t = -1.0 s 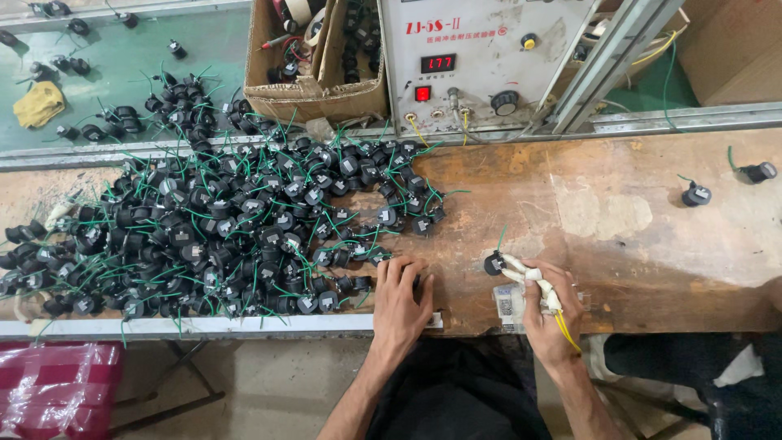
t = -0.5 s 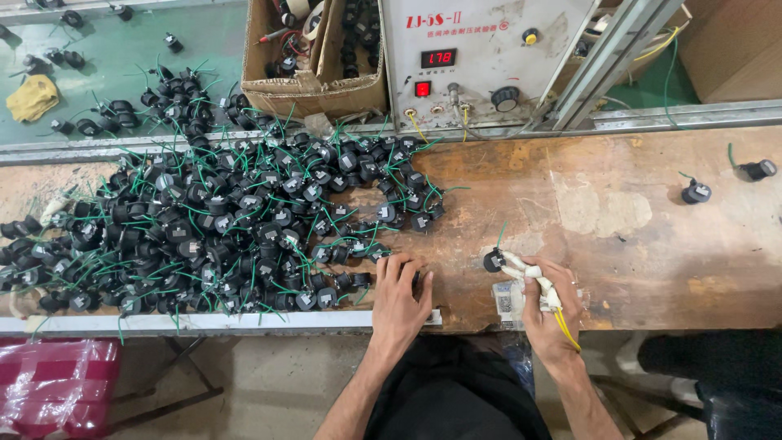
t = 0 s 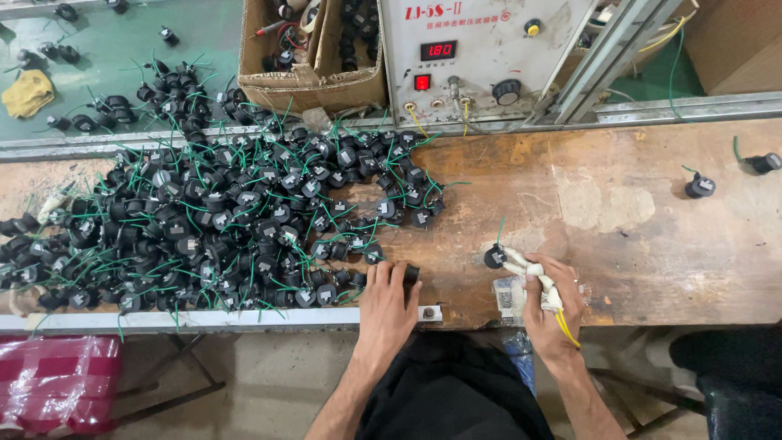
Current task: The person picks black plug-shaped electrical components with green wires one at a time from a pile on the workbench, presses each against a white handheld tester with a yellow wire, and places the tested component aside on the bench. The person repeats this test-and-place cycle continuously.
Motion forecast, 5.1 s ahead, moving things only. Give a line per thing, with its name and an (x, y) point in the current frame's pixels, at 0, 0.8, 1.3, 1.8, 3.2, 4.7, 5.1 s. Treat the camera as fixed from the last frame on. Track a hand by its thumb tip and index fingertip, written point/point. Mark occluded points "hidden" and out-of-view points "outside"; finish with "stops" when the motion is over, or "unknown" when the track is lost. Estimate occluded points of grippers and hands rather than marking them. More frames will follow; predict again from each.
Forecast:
white handheld tester with yellow wire: (536, 274) (602, 262) (564, 277) (543, 278) (647, 276) (553, 272) (549, 270)
black component with green wire: (409, 275) (490, 260) (579, 212) stops
left hand: (417, 285)/(405, 264) (490, 282)/(492, 273) (450, 285)/(444, 284) (425, 274)/(416, 277) (439, 275)/(426, 258) (430, 278)/(422, 280) (431, 278)/(422, 280)
right hand: (531, 275)/(532, 269) (594, 252)/(607, 240) (555, 274)/(562, 265) (537, 273)/(539, 262) (638, 270)/(651, 265) (541, 269)/(547, 260) (540, 269)/(544, 258)

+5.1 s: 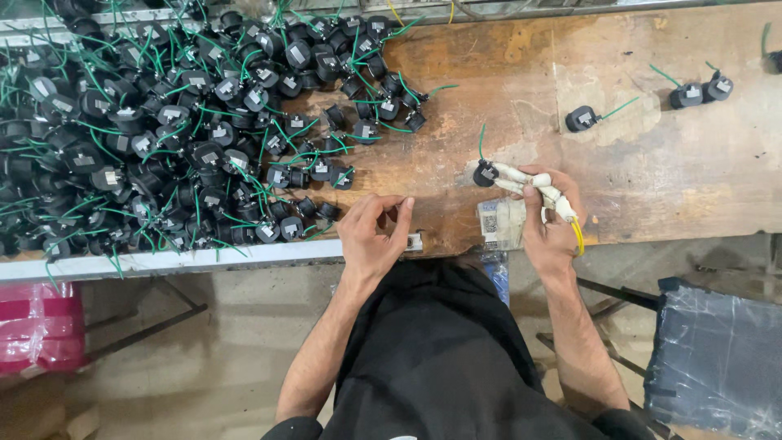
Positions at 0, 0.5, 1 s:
white handheld tester with yellow wire: (539, 187) (539, 187) (521, 190)
black component with green wire: (485, 175) (485, 175) (503, 160)

